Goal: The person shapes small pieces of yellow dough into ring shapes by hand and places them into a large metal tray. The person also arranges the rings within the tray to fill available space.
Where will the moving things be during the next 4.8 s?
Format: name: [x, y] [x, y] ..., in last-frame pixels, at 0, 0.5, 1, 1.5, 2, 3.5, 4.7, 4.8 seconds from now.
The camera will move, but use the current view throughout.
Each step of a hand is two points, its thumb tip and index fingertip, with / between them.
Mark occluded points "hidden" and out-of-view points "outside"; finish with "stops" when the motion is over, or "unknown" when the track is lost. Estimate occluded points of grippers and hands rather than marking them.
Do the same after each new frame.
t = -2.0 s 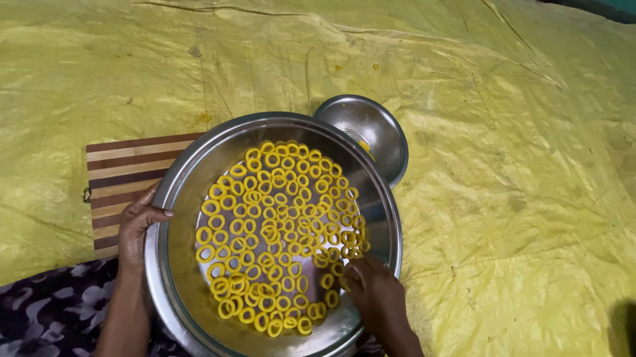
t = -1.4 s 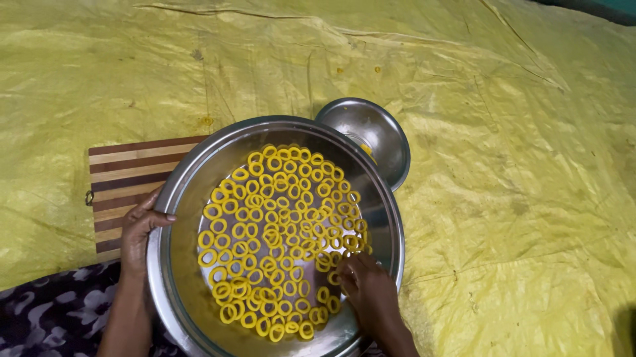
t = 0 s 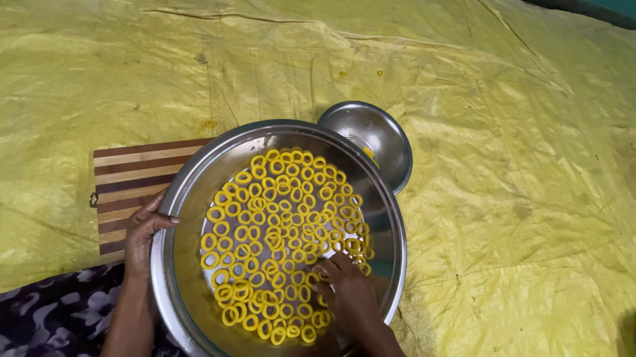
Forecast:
large steel tray: [278, 245] [278, 245] [278, 246] [279, 245] [280, 244] [280, 246] [292, 246] [293, 246]
left hand: [170, 222]/[176, 190] [169, 221]/[177, 200] [169, 222]/[177, 196] [171, 222]/[178, 192] [171, 221]/[179, 196] [172, 223]/[179, 193] [189, 226]/[194, 195] [188, 226]/[193, 194]
right hand: [316, 286]/[320, 271] [340, 286]/[337, 274] [336, 269]/[343, 261] [325, 260]/[326, 251] [318, 261]/[324, 251] [340, 253]/[341, 244] [323, 256]/[322, 250] [322, 256]/[324, 249]

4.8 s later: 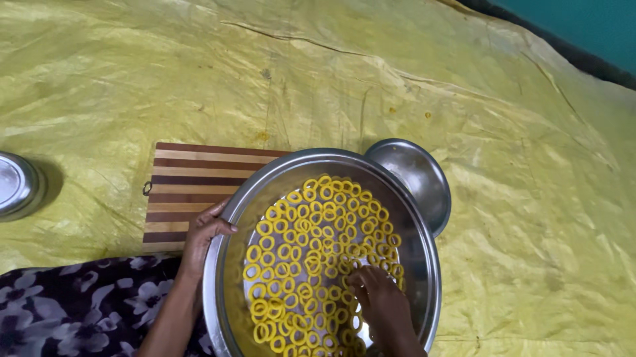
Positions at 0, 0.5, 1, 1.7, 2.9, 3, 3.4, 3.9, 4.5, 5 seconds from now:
right hand: [351, 287]/[354, 280] [348, 287]/[352, 279] [327, 280]/[309, 266] [293, 300]/[292, 286] [306, 267]/[307, 258] [305, 272]/[304, 261] [337, 248]/[335, 240] [317, 259]/[318, 249] [386, 229]/[375, 218] [395, 247]/[384, 243]

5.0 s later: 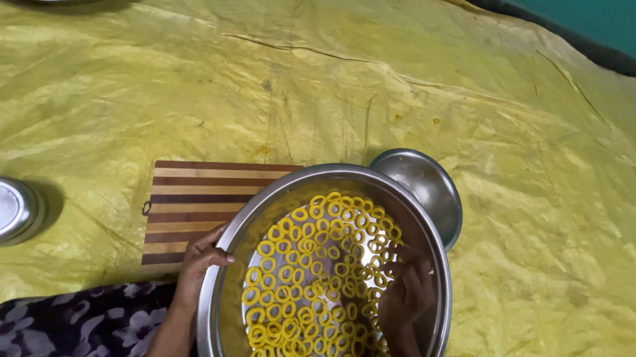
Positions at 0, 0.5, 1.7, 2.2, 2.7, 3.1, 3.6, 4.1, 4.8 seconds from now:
left hand: [220, 253]/[230, 228] [221, 258]/[231, 225] [221, 256]/[233, 226] [224, 253]/[234, 225] [226, 253]/[236, 221] stops
right hand: [399, 270]/[387, 267] [393, 273]/[393, 291] [343, 263]/[348, 256] [349, 257]/[344, 251] [331, 257]/[330, 247] [320, 256]/[320, 249] [331, 250]/[331, 244] [317, 267]/[320, 258] [319, 290]/[320, 277]

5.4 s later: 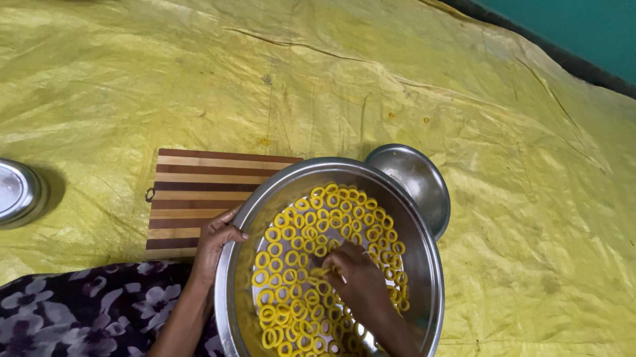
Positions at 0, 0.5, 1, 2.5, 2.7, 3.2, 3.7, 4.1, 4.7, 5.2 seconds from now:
large steel tray: [329, 276] [330, 274] [331, 274] [326, 267] stops
left hand: [242, 236]/[252, 204] [242, 234]/[248, 205] [242, 233]/[248, 204] [232, 225]/[242, 223] [228, 225]/[238, 225] [224, 223]/[231, 224] [229, 227]/[239, 212] [230, 226]/[239, 217] [229, 228]/[238, 204] [229, 227]/[237, 225]
right hand: [322, 273]/[330, 266] [347, 283]/[345, 269] [346, 274]/[345, 263] [415, 280]/[412, 272] [401, 285]/[402, 277] [390, 290]/[388, 284] [376, 299]/[374, 293] [388, 287]/[393, 273] [385, 282]/[390, 274] [392, 270]/[396, 261]

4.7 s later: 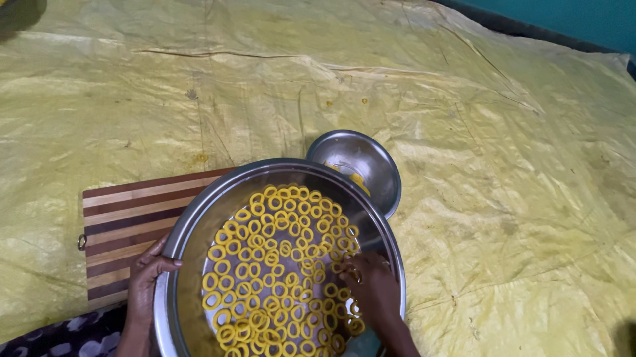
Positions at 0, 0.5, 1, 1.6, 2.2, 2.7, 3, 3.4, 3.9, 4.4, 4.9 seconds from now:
left hand: [172, 265]/[179, 237] [173, 263]/[182, 258] [171, 263]/[181, 260] [175, 263]/[182, 245] [173, 261]/[183, 260] [176, 262]/[185, 258] [177, 263]/[185, 259] [177, 263]/[187, 257] [177, 262]/[185, 257] [176, 261]/[186, 257] [180, 261]/[188, 248]
right hand: [343, 278]/[345, 269] [346, 264]/[349, 255] [336, 266]/[342, 258] [333, 242]/[326, 235] [332, 254]/[330, 246] [336, 262]/[336, 253] [347, 252]/[345, 244] [343, 232]/[342, 222] [331, 243]/[338, 233] [324, 247]/[331, 238] [330, 229]/[335, 224]

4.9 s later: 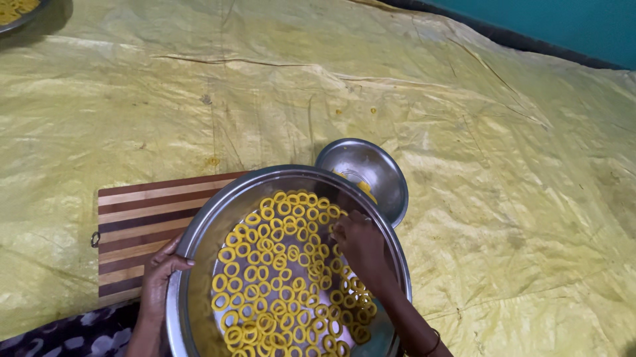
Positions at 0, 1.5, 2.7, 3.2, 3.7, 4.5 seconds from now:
right hand: [333, 232]/[338, 227] [355, 246]/[352, 239] [327, 257]/[329, 244] [360, 260]/[349, 256] [348, 266]/[351, 251] [353, 269]/[356, 263]

